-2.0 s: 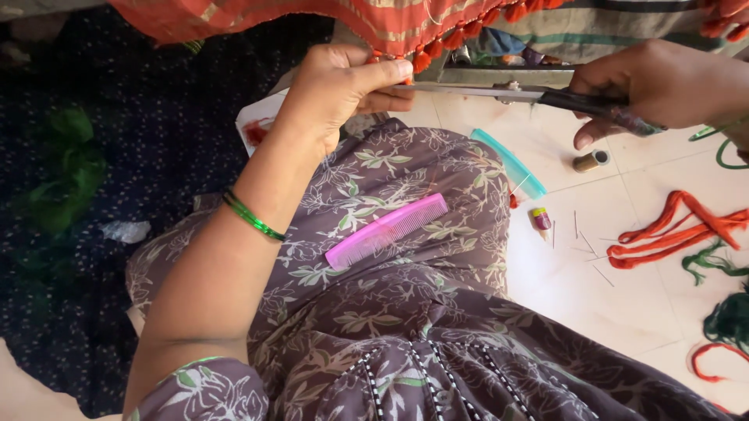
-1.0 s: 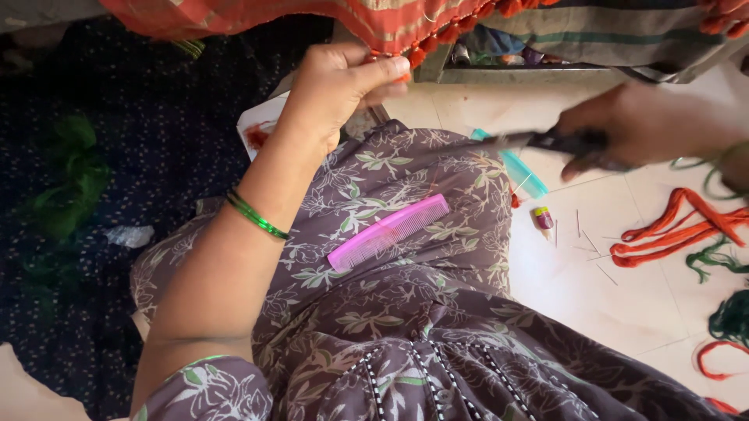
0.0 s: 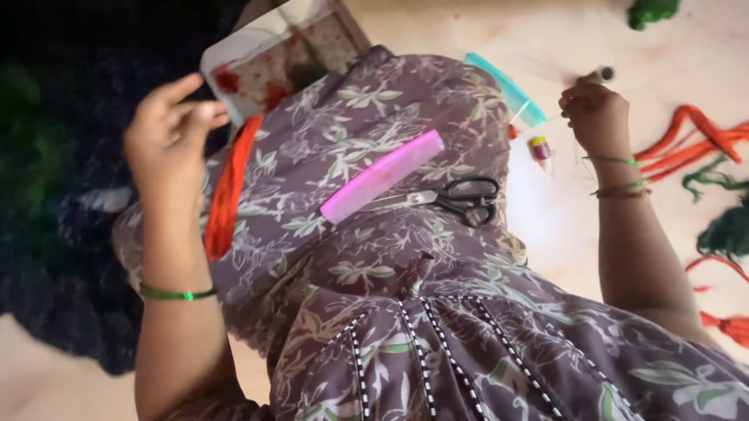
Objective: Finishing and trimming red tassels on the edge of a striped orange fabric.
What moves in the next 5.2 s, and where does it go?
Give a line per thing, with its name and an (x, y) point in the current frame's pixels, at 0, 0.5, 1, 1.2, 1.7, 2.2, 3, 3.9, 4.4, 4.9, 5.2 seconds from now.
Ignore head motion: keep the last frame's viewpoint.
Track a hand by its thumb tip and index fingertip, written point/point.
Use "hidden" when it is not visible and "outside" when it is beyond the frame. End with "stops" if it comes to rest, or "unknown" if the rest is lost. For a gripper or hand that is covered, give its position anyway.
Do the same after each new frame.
red thread bundle: (232, 187) (232, 187) (253, 143) (276, 146) (242, 149) (621, 59) (386, 53) (393, 51) (390, 54) stops
left hand: (218, 106)/(203, 81) (255, 240)/(193, 222) (279, 189)/(271, 178) (317, 166)/(328, 151) (346, 168)/(335, 115) (357, 60)/outside (377, 30)/outside (349, 30)/(332, 17) (390, 21)/(395, 2) (377, 25)/(381, 23) (383, 15)/(396, 10)
right hand: (564, 101)/(566, 96) (516, 74)/(517, 79) (454, 140)/(446, 129) (370, 178)/(341, 165) (345, 196)/(334, 183) outside (414, 46)/(403, 44) (406, 33)/(403, 26) (409, 50)/(403, 38) (415, 49)/(403, 42) (405, 42)/(399, 36)

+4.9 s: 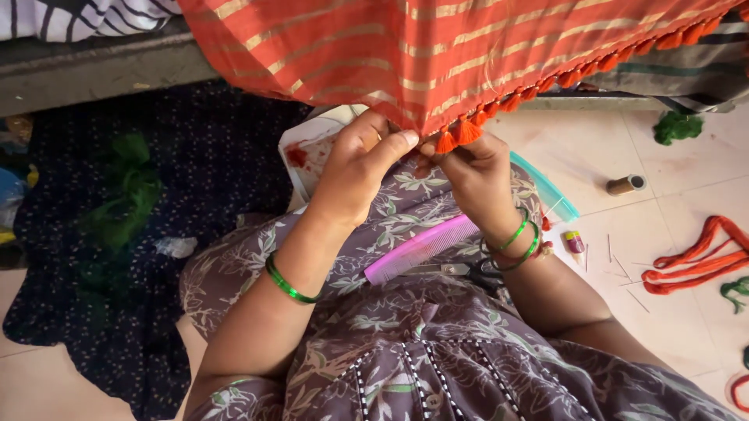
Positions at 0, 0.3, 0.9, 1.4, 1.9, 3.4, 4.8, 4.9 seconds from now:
red thread bundle: (413, 161) (411, 161) (408, 160) (425, 150) (443, 139) (529, 133) (438, 167) (434, 156)
left hand: (407, 137)/(410, 135) (411, 133)/(422, 128) (409, 118)/(425, 149) (414, 128)/(429, 140) (428, 124)/(442, 141) (426, 136)/(425, 125) (422, 112)/(431, 116) (420, 113)/(429, 119)
right hand: (437, 150)/(427, 146) (429, 145)/(425, 141) (426, 147)/(421, 139) (432, 141)/(434, 120) (460, 113)/(466, 112) outside (448, 142)/(421, 166) (443, 143)/(425, 166)

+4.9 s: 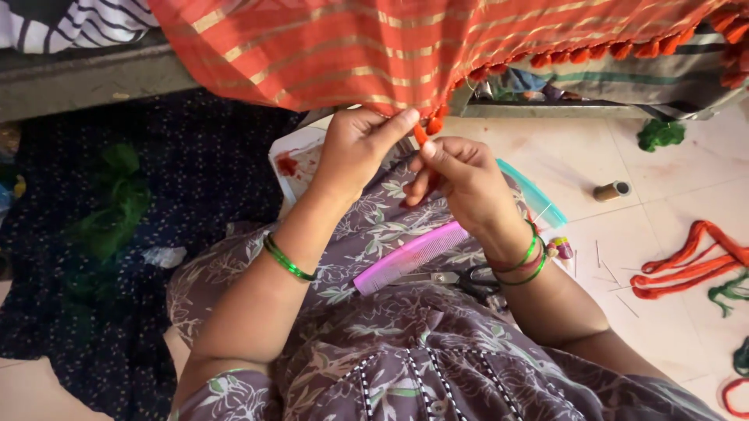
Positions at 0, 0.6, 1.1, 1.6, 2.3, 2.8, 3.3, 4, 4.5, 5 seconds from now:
pink comb: (412, 256) (412, 256) (412, 256) (412, 256) (429, 215) (489, 145) (473, 159) (414, 259) stops
striped orange fabric with tassels: (396, 49) (397, 56) (393, 57) (394, 69) (404, 55) (403, 50) (399, 57) (403, 47) (420, 30) (415, 44)
red thread bundle: (426, 158) (417, 158) (400, 137) (414, 155) (397, 145) (401, 138) (397, 142) (400, 193) (407, 173) (410, 193)
left hand: (412, 116)/(421, 122) (396, 138)/(404, 121) (397, 135)/(411, 134) (412, 118)/(413, 116) (407, 108)/(413, 117) (406, 109)/(415, 119) (405, 110)/(409, 124) (402, 152)/(412, 147) (414, 151)/(418, 150) (413, 151)/(417, 148)
right hand: (434, 145)/(418, 168) (420, 152)/(410, 178) (435, 113)/(401, 141) (427, 141)/(416, 147) (434, 242)/(430, 206) (464, 148)/(451, 134) (451, 168)/(439, 156) (418, 115)/(407, 116) (419, 126)/(410, 111) (425, 153)/(404, 171)

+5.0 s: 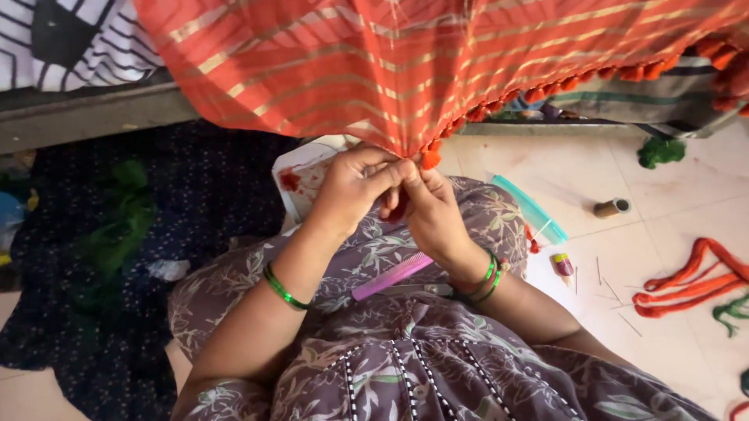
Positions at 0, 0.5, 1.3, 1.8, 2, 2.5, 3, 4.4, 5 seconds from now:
striped orange fabric with tassels: (404, 68) (399, 71) (389, 91) (394, 102) (394, 102) (393, 92) (388, 87) (358, 81) (397, 89)
red thread bundle: (399, 203) (412, 170) (399, 179) (401, 198) (401, 206) (400, 184) (397, 175) hidden (378, 191)
thin gold thread: hidden hidden hidden hidden hidden (413, 196) (408, 186) hidden (403, 149)
left hand: (401, 165)/(407, 162) (408, 155)/(414, 154) (385, 144)/(400, 143) (402, 157)/(413, 157) (400, 159)/(411, 161) (405, 151)/(418, 154) (396, 147)/(409, 152) (393, 147)/(390, 137) (387, 161)/(389, 156)
right hand: (414, 167)/(394, 183) (461, 61)/(471, 62) (479, 216)/(474, 209) (412, 207)/(398, 171) (415, 206)/(386, 166) (411, 203)/(435, 174) (419, 193)/(419, 183) (404, 121)/(401, 110) (425, 155)/(419, 146)

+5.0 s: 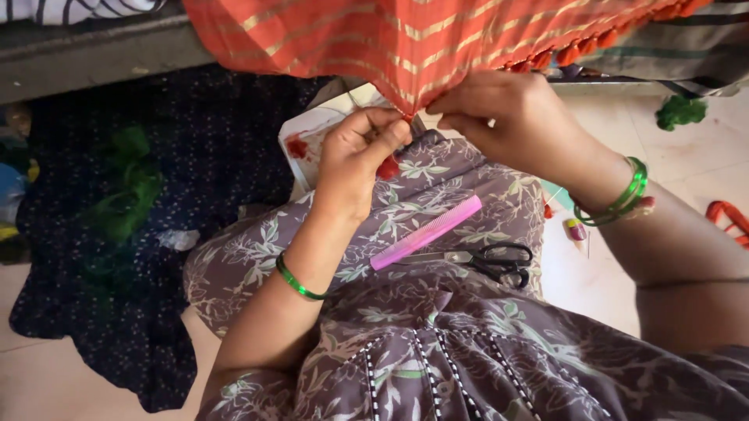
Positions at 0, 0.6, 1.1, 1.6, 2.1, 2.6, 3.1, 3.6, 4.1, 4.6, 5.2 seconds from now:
striped orange fabric with tassels: (410, 42) (393, 32) (395, 38) (413, 39) (363, 29) (410, 36) (403, 39) (400, 44) (395, 41) (390, 42) (396, 43)
red thread bundle: (389, 161) (387, 143) (404, 120) (386, 159) (395, 111) (406, 117) (417, 149) (386, 156) (390, 144) (391, 148) (393, 153)
thin gold thread: (419, 113) hidden hidden (416, 129) (410, 126) (405, 124) (400, 122) (392, 117) (393, 117) hidden hidden
left hand: (399, 128)/(400, 122) (402, 127)/(398, 119) (400, 125)/(398, 121) (402, 126)/(400, 116) (392, 122)/(389, 116) (404, 128)/(392, 122) (407, 134)/(395, 128) (374, 113)/(385, 123) (378, 117)/(368, 115) (404, 138)/(396, 132) (391, 124)/(388, 125)
right hand: (444, 119)/(438, 109) (428, 112)/(393, 103) (415, 99)/(405, 76) (455, 141)/(430, 131) (407, 110)/(375, 99) (419, 116)/(413, 114) (414, 119)/(416, 121) (414, 121)/(416, 122) (407, 123)/(418, 119) (412, 116)/(418, 109) (407, 125)/(398, 102)

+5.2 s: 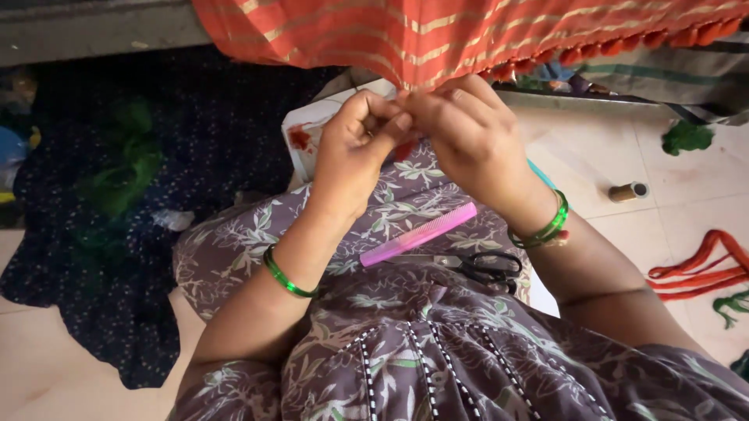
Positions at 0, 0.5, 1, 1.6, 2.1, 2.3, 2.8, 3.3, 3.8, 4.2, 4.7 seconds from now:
red thread bundle: (405, 147) (411, 109) (412, 111) (408, 138) (400, 150) (406, 146) (405, 147) (405, 149) (409, 148) (413, 148) (411, 117)
left hand: (404, 119)/(401, 119) (413, 125)/(407, 123) (422, 143)/(417, 128) (395, 118)/(401, 95) (398, 116)/(389, 118) (400, 108)/(388, 118) (418, 127)/(419, 114) (396, 122)/(396, 118) (408, 123)/(401, 124) (396, 111)/(383, 119) (400, 132)/(399, 134)
right hand: (421, 119)/(415, 95) (426, 126)/(427, 106) (423, 130)/(426, 123) (428, 125)/(432, 117) (441, 123)/(442, 127) (448, 129)/(442, 126) (447, 127)/(436, 123) (417, 114)/(422, 87) (429, 120)/(429, 110) (451, 118)/(459, 112) (432, 137)/(428, 134)

